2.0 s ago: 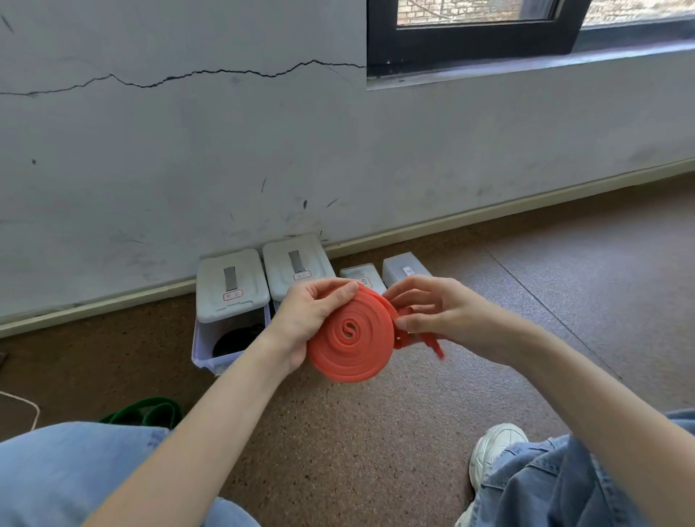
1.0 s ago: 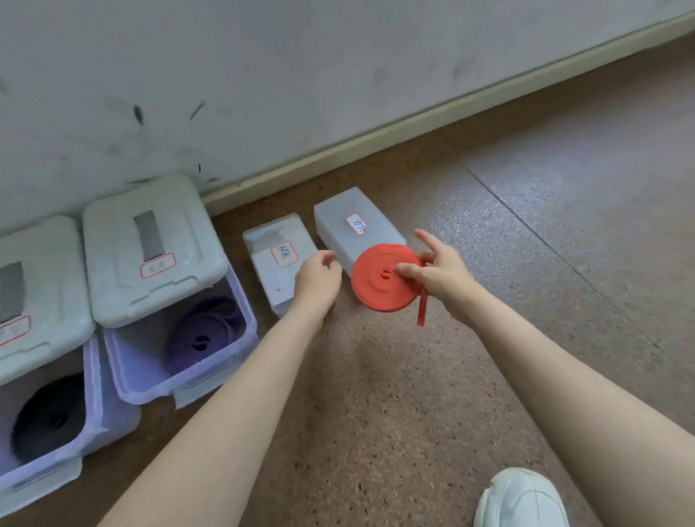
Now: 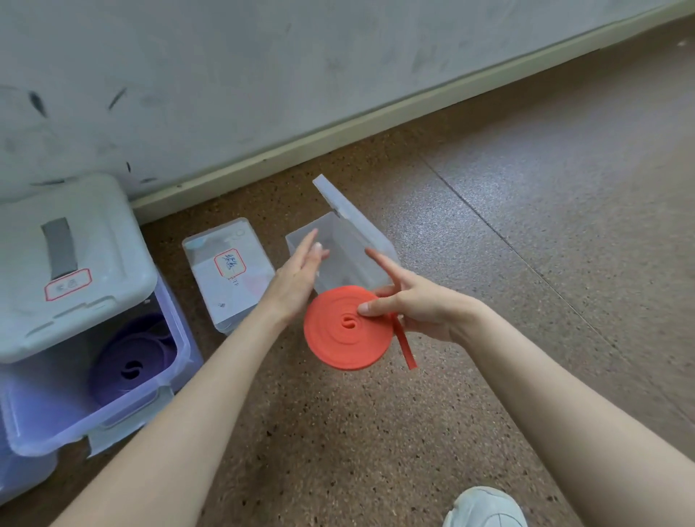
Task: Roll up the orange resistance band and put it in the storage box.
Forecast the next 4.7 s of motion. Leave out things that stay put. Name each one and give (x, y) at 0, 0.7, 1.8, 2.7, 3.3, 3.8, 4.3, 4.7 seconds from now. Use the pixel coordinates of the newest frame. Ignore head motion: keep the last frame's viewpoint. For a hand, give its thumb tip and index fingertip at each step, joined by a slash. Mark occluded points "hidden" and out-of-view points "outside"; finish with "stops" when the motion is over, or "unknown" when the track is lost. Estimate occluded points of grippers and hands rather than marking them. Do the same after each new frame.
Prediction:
orange resistance band: (349, 327) (326, 268) (338, 282) (338, 278) (342, 278) (341, 284) (341, 290) (341, 291)
translucent storage box with hinged lid: (343, 244) (362, 265) stops
left hand: (322, 246)/(324, 231) (325, 309)/(335, 293) (326, 315)/(334, 296) (284, 353)/(293, 317) (325, 263)/(328, 240) (337, 258)/(345, 248) (342, 271)/(345, 260) (341, 270)/(343, 269)
right hand: (359, 315)/(359, 252) (330, 265)/(337, 246) (356, 280)/(355, 263) (363, 307)/(354, 285) (352, 242)/(342, 235) (360, 255)/(357, 254) (363, 276)/(353, 263) (370, 281)/(358, 263)

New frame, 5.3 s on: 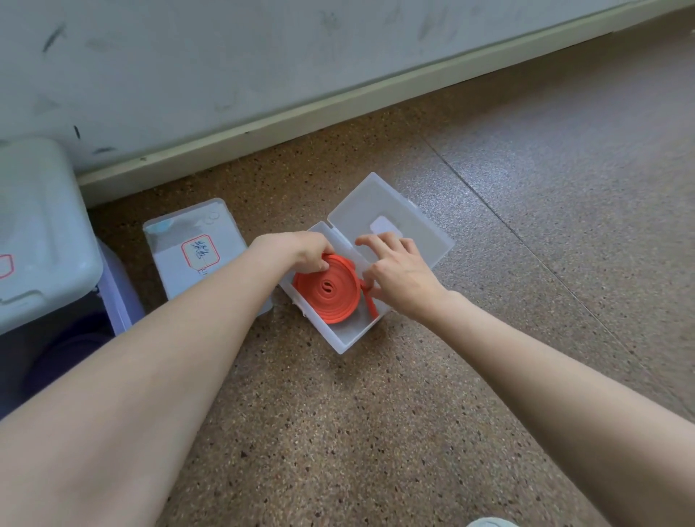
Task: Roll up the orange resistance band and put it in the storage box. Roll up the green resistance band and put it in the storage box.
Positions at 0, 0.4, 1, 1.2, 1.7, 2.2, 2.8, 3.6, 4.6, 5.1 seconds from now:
left hand: (326, 262)/(328, 262) (320, 260)/(328, 239) outside outside outside unknown
right hand: (363, 284)/(362, 282) (366, 276)/(358, 264) outside/(11, 472) outside outside unknown

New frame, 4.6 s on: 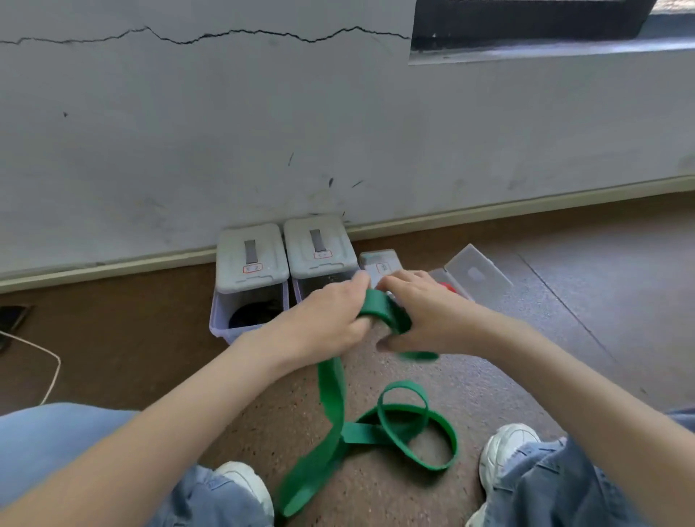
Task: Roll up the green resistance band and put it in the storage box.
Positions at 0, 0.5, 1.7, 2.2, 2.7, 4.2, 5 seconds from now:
green resistance band: (364, 402) (359, 294) (384, 309) (358, 359) (365, 337) (376, 361) (392, 367)
left hand: (377, 307)/(367, 305) (325, 220)/(327, 221) (336, 268)/(351, 277) (363, 283)/(365, 261) (330, 267)/(338, 254) (348, 317)/(356, 315) (364, 335)/(359, 323)
right hand: (373, 342)/(371, 304) (426, 220)/(434, 228) (415, 273)/(419, 271) (373, 305)/(368, 274) (386, 316)/(385, 248) (361, 295)/(363, 284) (400, 261)/(382, 255)

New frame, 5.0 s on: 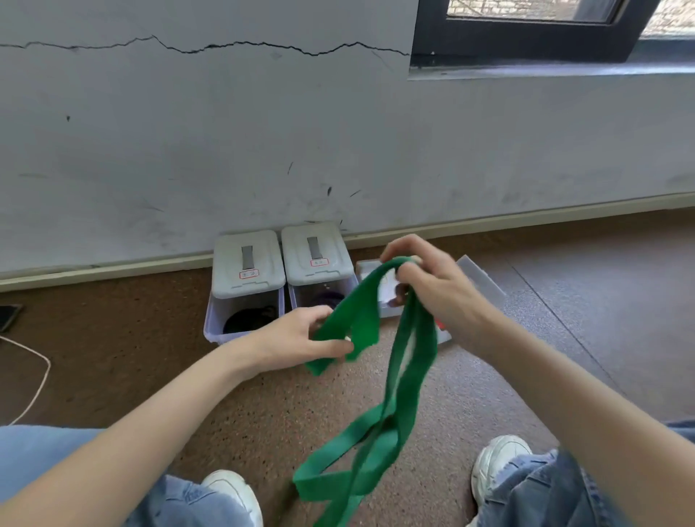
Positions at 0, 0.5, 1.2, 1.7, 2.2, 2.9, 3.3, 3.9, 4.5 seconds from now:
green resistance band: (386, 375) (383, 387) (376, 353) (387, 391) (396, 354) (400, 419) (407, 416) (400, 410) (401, 412)
left hand: (358, 342)/(354, 331) (343, 317)/(337, 278) (318, 312)/(324, 301) (376, 340)/(373, 280) (345, 312)/(333, 303) (360, 329)/(356, 328) (358, 294)/(369, 318) (367, 318)/(378, 315) (354, 327)/(363, 305)
right hand: (395, 271)/(378, 265) (406, 273)/(393, 267) (439, 260)/(429, 249) (375, 303)/(359, 293) (436, 263)/(428, 244) (385, 331)/(351, 301) (369, 325)/(357, 305) (368, 307)/(364, 297) (364, 331)/(358, 309)

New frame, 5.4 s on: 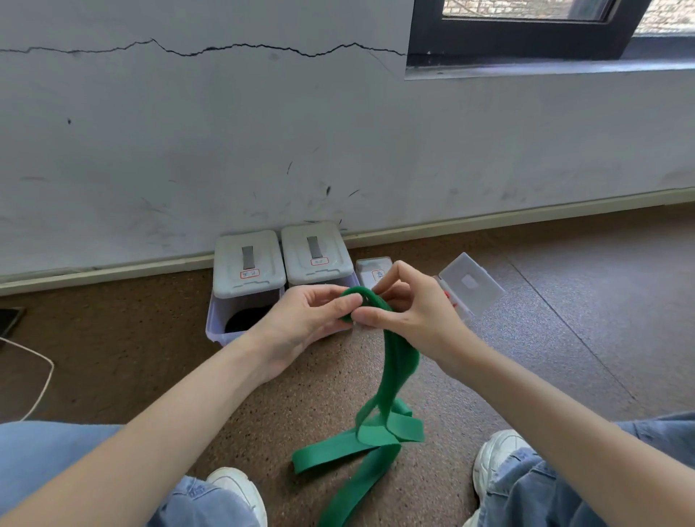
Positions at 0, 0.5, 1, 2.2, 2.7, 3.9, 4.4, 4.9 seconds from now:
green resistance band: (389, 380) (383, 346) (383, 360) (360, 293) (363, 308) (359, 315) (369, 336) (361, 304)
left hand: (361, 300)/(374, 293) (357, 302)/(364, 280) (367, 337)/(371, 308) (335, 262)/(343, 233) (357, 312)/(358, 260) (355, 294)/(352, 266) (368, 323)/(362, 302) (354, 295)/(351, 274)
right hand: (351, 315)/(373, 297) (365, 301)/(374, 269) (359, 331)/(350, 306) (362, 295)/(384, 269) (376, 288)/(367, 265) (369, 285)/(369, 273) (375, 292)/(361, 275) (370, 300)/(386, 276)

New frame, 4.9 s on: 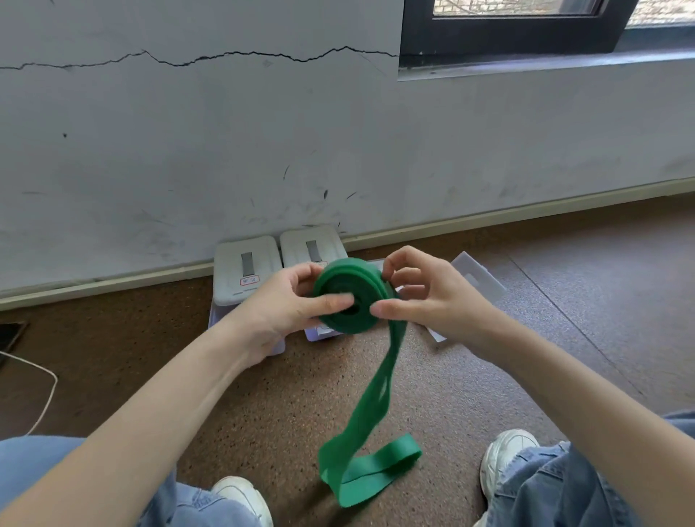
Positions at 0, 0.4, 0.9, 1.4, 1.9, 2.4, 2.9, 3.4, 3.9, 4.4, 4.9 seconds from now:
green resistance band: (358, 310) (355, 298) (365, 327) (367, 303) (362, 283) (358, 264) (375, 326) (351, 274) (384, 334) (348, 273) (384, 290)
left hand: (351, 301)/(347, 279) (349, 282)/(350, 261) (368, 326)/(372, 305) (355, 322)/(367, 285) (351, 284)/(359, 258) (340, 268)/(346, 244) (375, 327)/(378, 297) (336, 267)/(348, 256) (371, 321)/(377, 288) (326, 256)/(332, 247) (355, 294)/(353, 270)
right hand: (367, 306)/(383, 281) (374, 282)/(384, 249) (363, 323)/(354, 278) (377, 289)/(383, 267) (380, 279)/(391, 251) (386, 279)/(399, 247) (381, 295)/(368, 278) (390, 288)/(391, 265) (393, 318)/(380, 287) (396, 293)/(401, 277) (412, 270)/(404, 252)

